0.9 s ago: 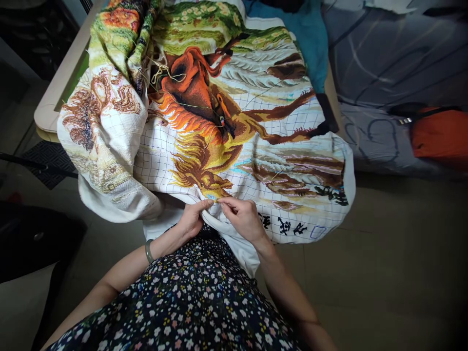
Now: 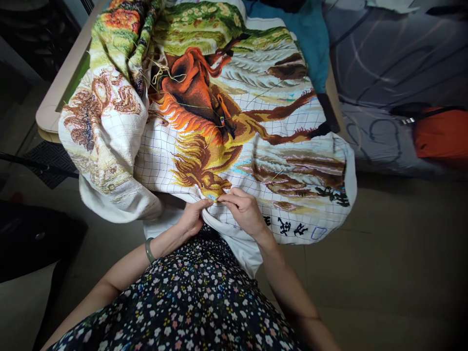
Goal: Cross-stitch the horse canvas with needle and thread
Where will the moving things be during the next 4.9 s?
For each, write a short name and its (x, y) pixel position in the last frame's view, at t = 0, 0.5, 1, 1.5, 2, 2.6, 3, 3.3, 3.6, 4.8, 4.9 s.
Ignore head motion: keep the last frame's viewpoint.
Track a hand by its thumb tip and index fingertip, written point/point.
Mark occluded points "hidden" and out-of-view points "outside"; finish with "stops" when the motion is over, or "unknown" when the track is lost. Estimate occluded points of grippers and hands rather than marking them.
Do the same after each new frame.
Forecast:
sewing needle with thread: (217, 200) (216, 200) (212, 198) (341, 196) (216, 199) (215, 196) stops
left hand: (215, 200)/(211, 186) (214, 200)/(211, 187) (216, 203)/(209, 184) (215, 202)/(204, 182) stops
right hand: (223, 199)/(214, 200) (221, 198)/(214, 201) (215, 199)/(209, 201) (318, 197)/(309, 202) (222, 199)/(214, 200) (227, 196)/(218, 199) (226, 195)/(218, 198) (224, 195)/(217, 198) (224, 195)/(218, 198) (215, 193)/(214, 200) (215, 194)/(213, 200)

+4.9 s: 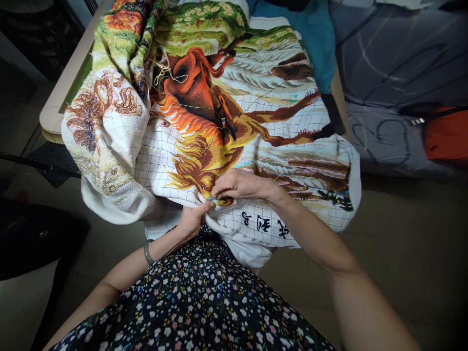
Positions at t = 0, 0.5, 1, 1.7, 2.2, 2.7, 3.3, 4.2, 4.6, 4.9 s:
sewing needle with thread: (214, 197) (215, 195) (210, 199) (217, 198) (215, 197) (214, 197) (214, 197) (268, 279) (218, 200) (217, 200)
right hand: (215, 196)/(214, 202) (219, 190)/(220, 197) (216, 206)/(214, 210) (225, 197)/(216, 198) (227, 196)/(215, 199) (221, 195)/(219, 199) (217, 192)/(216, 200) (295, 313)/(293, 328) (225, 198)/(215, 198) (225, 199)/(215, 200)

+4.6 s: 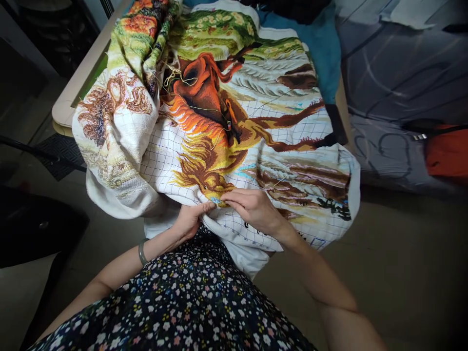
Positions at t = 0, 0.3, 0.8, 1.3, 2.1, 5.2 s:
sewing needle with thread: (220, 200) (219, 200) (217, 199) (216, 198) (215, 198) (270, 133)
right hand: (227, 199)/(217, 199) (227, 200)/(217, 200) (226, 198)/(225, 204) (222, 196)/(223, 199) (218, 196)/(218, 201) (273, 136)/(268, 137)

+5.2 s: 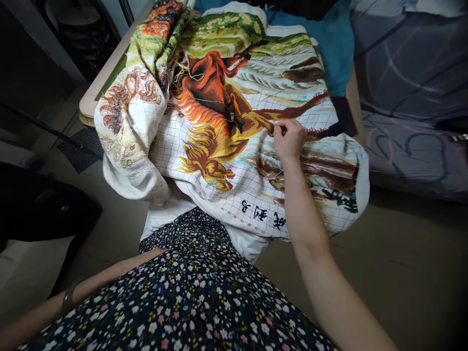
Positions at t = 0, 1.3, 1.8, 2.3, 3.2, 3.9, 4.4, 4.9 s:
sewing needle with thread: (273, 124) (275, 123) (273, 124) (220, 174) (210, 191) (215, 182) stops
right hand: (276, 127)/(272, 128) (277, 126)/(272, 129) (278, 127)/(272, 129) (226, 179)/(218, 175) (216, 204)/(207, 206) (221, 182)/(214, 183) stops

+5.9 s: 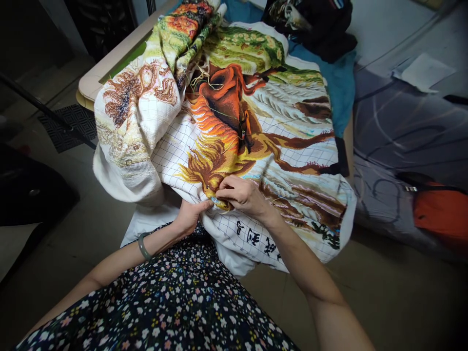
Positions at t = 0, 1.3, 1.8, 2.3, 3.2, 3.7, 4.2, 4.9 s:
sewing needle with thread: (216, 197) (228, 221) (217, 201) (217, 201) (215, 200) stops
right hand: (221, 193)/(215, 198) (231, 227)/(226, 229) (224, 203)/(215, 202) (224, 202)/(215, 200) (222, 203)/(215, 203) (221, 203)/(218, 203) (220, 198)/(216, 200) (219, 193)/(219, 199)

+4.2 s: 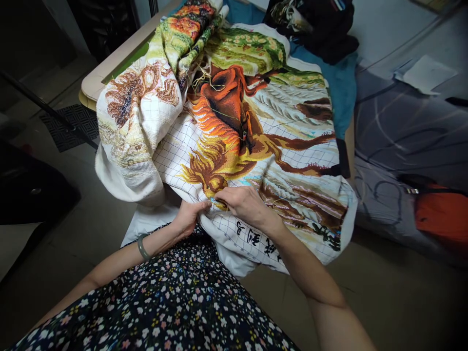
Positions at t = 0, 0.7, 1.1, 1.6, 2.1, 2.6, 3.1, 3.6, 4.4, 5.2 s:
sewing needle with thread: (214, 198) (215, 197) (215, 198) (215, 198) (209, 198) (221, 260) (217, 201) (215, 200) (216, 197) (209, 202)
left hand: (214, 203)/(207, 179) (216, 202)/(208, 177) (216, 202)/(208, 178) (217, 202)/(209, 177) (209, 201)/(205, 199) (214, 199)/(207, 180) (214, 201)/(207, 178) (216, 203)/(208, 179) (218, 203)/(210, 178) (212, 200)/(209, 195)
right hand: (221, 199)/(217, 200) (220, 193)/(220, 199) (219, 194)/(218, 198) (219, 195)/(215, 199) (211, 205)/(211, 207) (222, 277)/(220, 281) (224, 203)/(215, 201) (223, 204)/(219, 205) (222, 193)/(217, 199) (214, 214)/(210, 217)

